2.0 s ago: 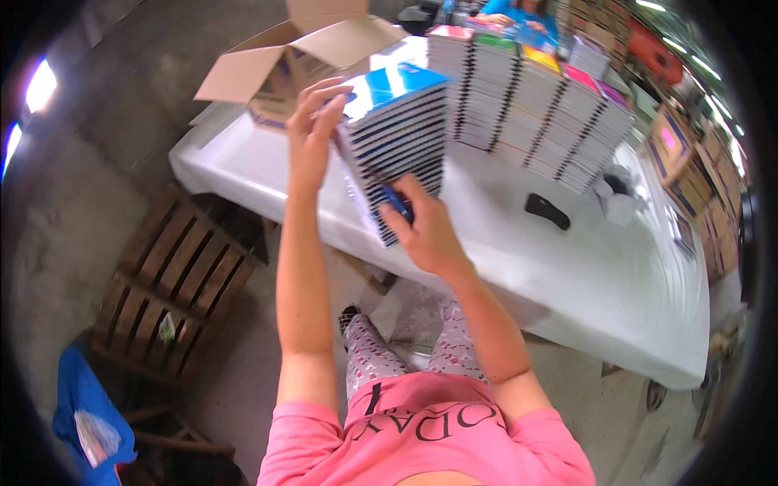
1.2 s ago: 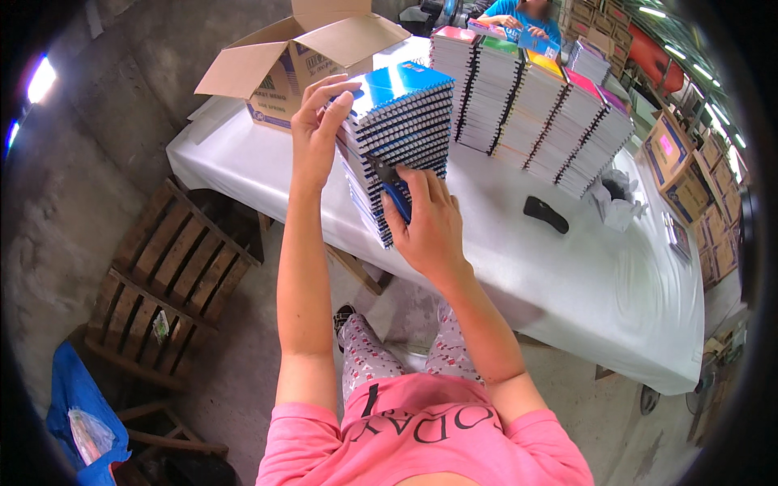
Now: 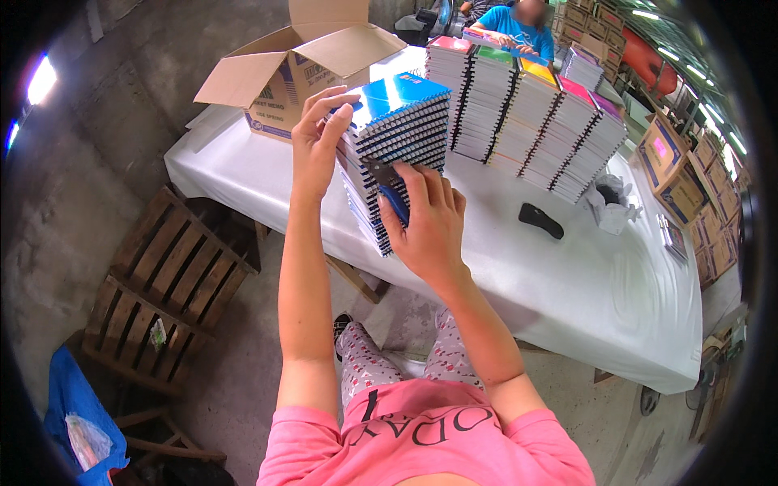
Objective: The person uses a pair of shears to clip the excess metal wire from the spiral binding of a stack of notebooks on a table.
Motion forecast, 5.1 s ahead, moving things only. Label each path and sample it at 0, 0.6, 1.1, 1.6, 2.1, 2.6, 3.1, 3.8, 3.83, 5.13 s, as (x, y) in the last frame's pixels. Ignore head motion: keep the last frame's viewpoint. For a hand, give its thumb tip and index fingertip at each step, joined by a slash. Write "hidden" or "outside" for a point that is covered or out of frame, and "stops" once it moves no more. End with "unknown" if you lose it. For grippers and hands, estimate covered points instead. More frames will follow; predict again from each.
blue-handled wire cutters: (388, 187) (361, 186) (371, 182) (412, 200) (392, 179) (396, 185) (391, 173) (389, 169) (389, 169) (514, 252)
stack of blue spiral notebooks: (394, 151) (375, 153) (387, 153) (393, 151) (392, 147) (393, 149) (394, 145) (395, 143) (395, 143) (417, 177)
left hand: (348, 107)/(356, 99) (295, 106)/(312, 88) (302, 100)/(319, 84) (335, 109)/(345, 97) (346, 109)/(358, 104) (341, 110)/(356, 104) (340, 107)/(356, 102) (343, 109)/(356, 103) (343, 109)/(356, 103) (325, 84)/(320, 71)
right hand: (387, 200)/(400, 168) (346, 198)/(348, 183) (351, 197)/(362, 178) (391, 209)/(408, 180) (388, 193)/(402, 159) (384, 200)/(395, 174) (386, 187)/(398, 157) (382, 185)/(400, 152) (381, 185)/(399, 154) (515, 270)/(527, 258)

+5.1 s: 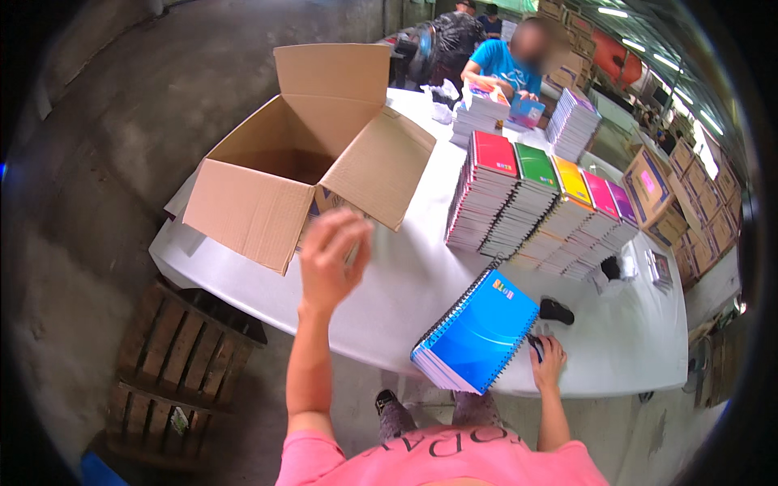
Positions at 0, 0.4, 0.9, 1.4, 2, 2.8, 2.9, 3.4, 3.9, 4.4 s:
blue-handled wire cutters: (535, 346) (538, 341) (538, 346) (543, 345) hidden hidden hidden hidden (537, 342) (497, 403)
stack of blue spiral notebooks: (477, 332) (477, 332) (477, 332) (463, 343) (491, 336) (505, 336) (508, 337) (522, 338) (475, 340) (475, 340)
open cardboard box: (310, 164) (299, 162) (238, 183) (235, 189) stops
left hand: (369, 237)/(362, 221) (325, 187)/(307, 183) (243, 200)/(226, 191) (404, 308)/(427, 323) (428, 363)/(424, 348) (426, 379)/(429, 347) (430, 388)/(433, 357) (455, 407)/(450, 381) (445, 389)/(434, 381) (438, 382)/(434, 377)
right hand: (533, 352)/(541, 338) (532, 349)/(542, 337) (532, 352)/(544, 337) (480, 362)/(462, 347) (531, 349)/(517, 345) (506, 327)/(496, 327) (505, 326)/(496, 328) (497, 325)/(489, 326) (532, 332)/(543, 312) (492, 399)/(497, 381)

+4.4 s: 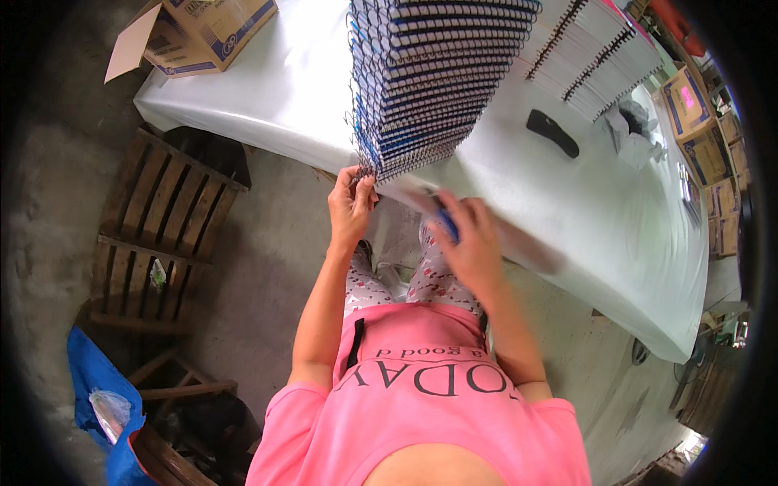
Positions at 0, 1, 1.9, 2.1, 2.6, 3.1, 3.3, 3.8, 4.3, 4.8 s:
blue-handled wire cutters: (445, 219) (397, 200) (397, 197) (395, 197) (407, 196) (399, 195) (403, 195) (401, 190) (412, 192) (412, 187)
bunch of black wire clippings: hidden hidden hidden hidden (352, 197) (348, 186) (350, 188) (350, 192) (353, 204) (353, 179)
left hand: (369, 175)/(369, 172) (367, 174)/(366, 178) (365, 178)/(364, 184) (362, 188)/(359, 187) (339, 176)/(353, 173) (360, 172)/(361, 177) (359, 175)/(360, 175) (360, 180)/(360, 176) (337, 188)/(349, 184) (378, 163)/(367, 159)
right hand: (444, 219)/(452, 189) (399, 222)/(407, 196) (404, 211)/(410, 189) (407, 209)/(409, 190) (410, 209)/(418, 181) (405, 210)/(410, 187) (409, 212)/(414, 186) (407, 204)/(413, 182) (415, 205)/(422, 177) (417, 206)/(423, 175)

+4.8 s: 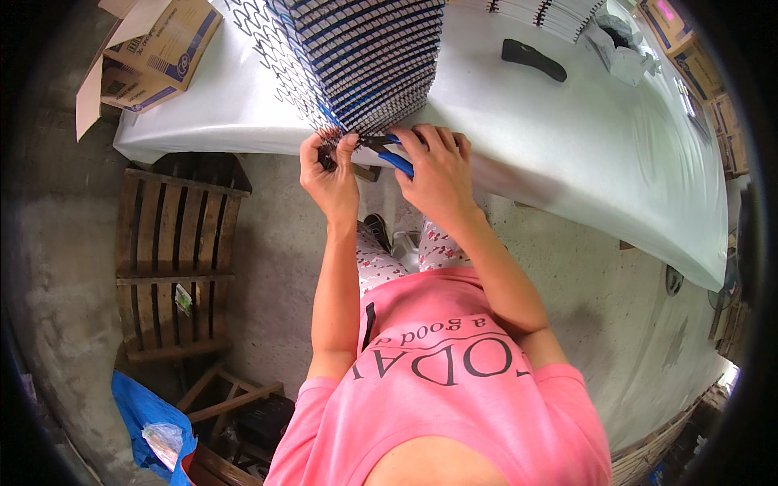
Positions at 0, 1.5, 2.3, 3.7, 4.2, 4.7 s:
blue-handled wire cutters: (387, 149) (385, 150) (383, 144) (377, 139) (384, 131) (373, 135)
bunch of black wire clippings: (326, 158) (322, 162) (337, 178) (316, 163) (321, 155) (306, 149)
left hand: (346, 135)/(335, 134) (337, 140)/(335, 138) (319, 164)/(327, 156) (327, 139)/(329, 127) (304, 142)/(312, 120) (321, 123)/(322, 113)
right hand: (401, 168)/(398, 134) (401, 164)/(398, 135) (396, 160)/(395, 134) (389, 156)/(388, 128) (398, 150)/(395, 115) (385, 156)/(387, 129)

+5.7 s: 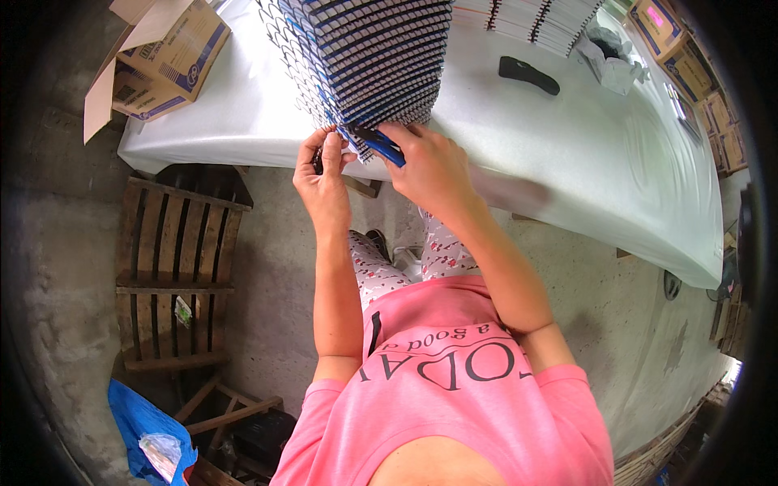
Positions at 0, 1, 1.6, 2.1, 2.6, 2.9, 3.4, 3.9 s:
blue-handled wire cutters: (379, 143) (375, 135) (425, 136) (610, 75) (639, 158) (594, 197) (411, 137) (386, 132)
white plastic bag of wire scraps: (610, 60) (610, 60) (610, 60) (612, 56) (640, 106) (624, 98) stops
bunch of black wire clippings: (317, 162) hidden (323, 186) (560, 103) hidden hidden hidden hidden
left hand: (330, 136)/(333, 126) (326, 131)/(332, 115) (319, 167)/(330, 154) (572, 87)/(577, 90) (647, 49)/(632, 57) (560, 248)/(562, 237) (336, 106)/(333, 101) (325, 107)/(329, 104)
right hand: (387, 157)/(389, 137) (387, 152)/(391, 125) (454, 140)/(447, 118) (616, 91)/(616, 72) (640, 166)/(649, 149) (579, 211)/(586, 179) (421, 159)/(413, 114) (391, 150)/(393, 112)

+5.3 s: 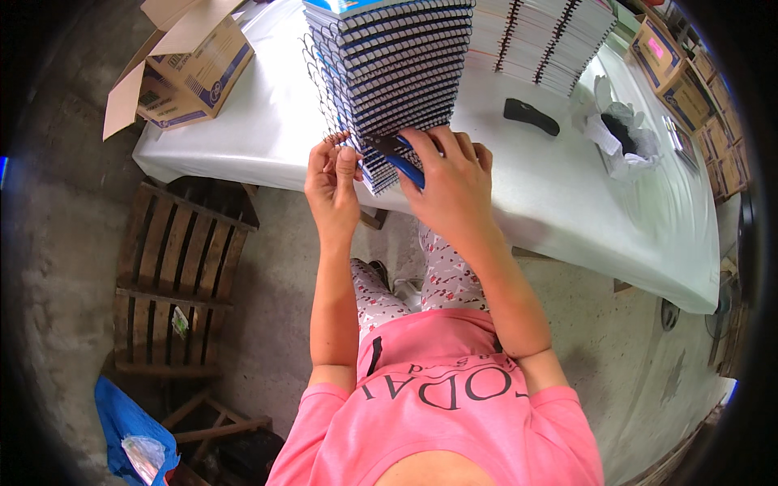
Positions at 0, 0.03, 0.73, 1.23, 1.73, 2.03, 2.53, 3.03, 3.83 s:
blue-handled wire cutters: (397, 157) (397, 156) (406, 153) (389, 149) (393, 150) (395, 154) (393, 143) (398, 145) (394, 136)
bunch of black wire clippings: hidden hidden (332, 182) (325, 152) (325, 153) (325, 155) (325, 161) (311, 179) (317, 140)
left hand: (348, 147)/(346, 137) (348, 147)/(346, 137) (306, 166)/(327, 148) (339, 126)/(344, 122) (339, 126)/(344, 121) (340, 127)/(344, 122) (342, 133)/(343, 121) (314, 146)/(318, 137) (336, 110)/(339, 101)
right hand: (406, 172)/(410, 137) (405, 173)/(409, 137) (407, 169)/(415, 133) (402, 168)/(405, 135) (396, 167)/(407, 137) (396, 169)/(402, 141) (401, 161)/(406, 127) (410, 161)/(405, 132) (407, 152)/(405, 120)

